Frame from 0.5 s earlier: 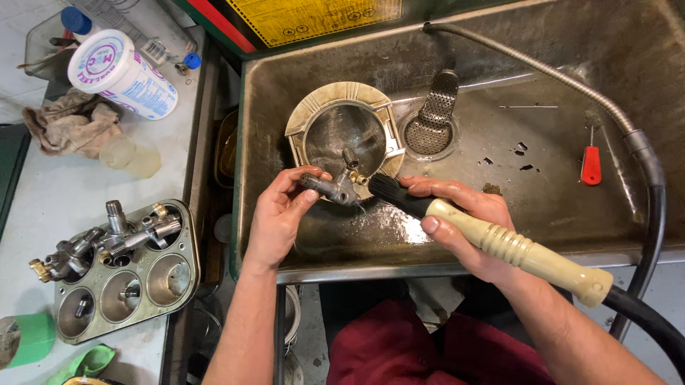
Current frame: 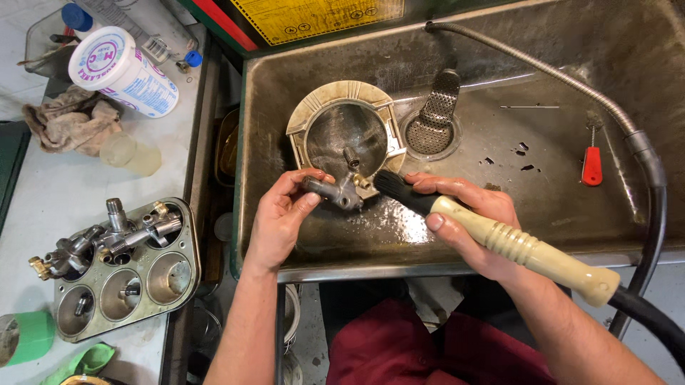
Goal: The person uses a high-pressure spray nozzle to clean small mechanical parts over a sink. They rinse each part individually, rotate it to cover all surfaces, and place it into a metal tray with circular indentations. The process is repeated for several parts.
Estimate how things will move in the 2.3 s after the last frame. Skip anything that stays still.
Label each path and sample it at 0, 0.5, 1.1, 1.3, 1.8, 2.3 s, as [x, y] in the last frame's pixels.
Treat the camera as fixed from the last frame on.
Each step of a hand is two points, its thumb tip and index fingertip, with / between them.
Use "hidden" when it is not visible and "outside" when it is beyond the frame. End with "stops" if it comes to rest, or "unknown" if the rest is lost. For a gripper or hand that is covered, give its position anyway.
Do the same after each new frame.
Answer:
metal valve part with brass fitting: [339, 191] [350, 203] [314, 209] [319, 211] [312, 207] [306, 191]
cream-handled cleaning brush with hose: [492, 234] [482, 229] [457, 239] [431, 209] hidden hidden
left hand: [320, 194]/[323, 174] [347, 231]/[369, 217] [310, 211]/[296, 198] [320, 218]/[309, 203] [316, 220]/[303, 190] [290, 247]/[290, 235]
right hand: [427, 215]/[420, 191] [413, 213]/[405, 190] [447, 242]/[448, 209] [450, 235]/[423, 199] [321, 217]/[327, 202] [305, 210]/[325, 199]

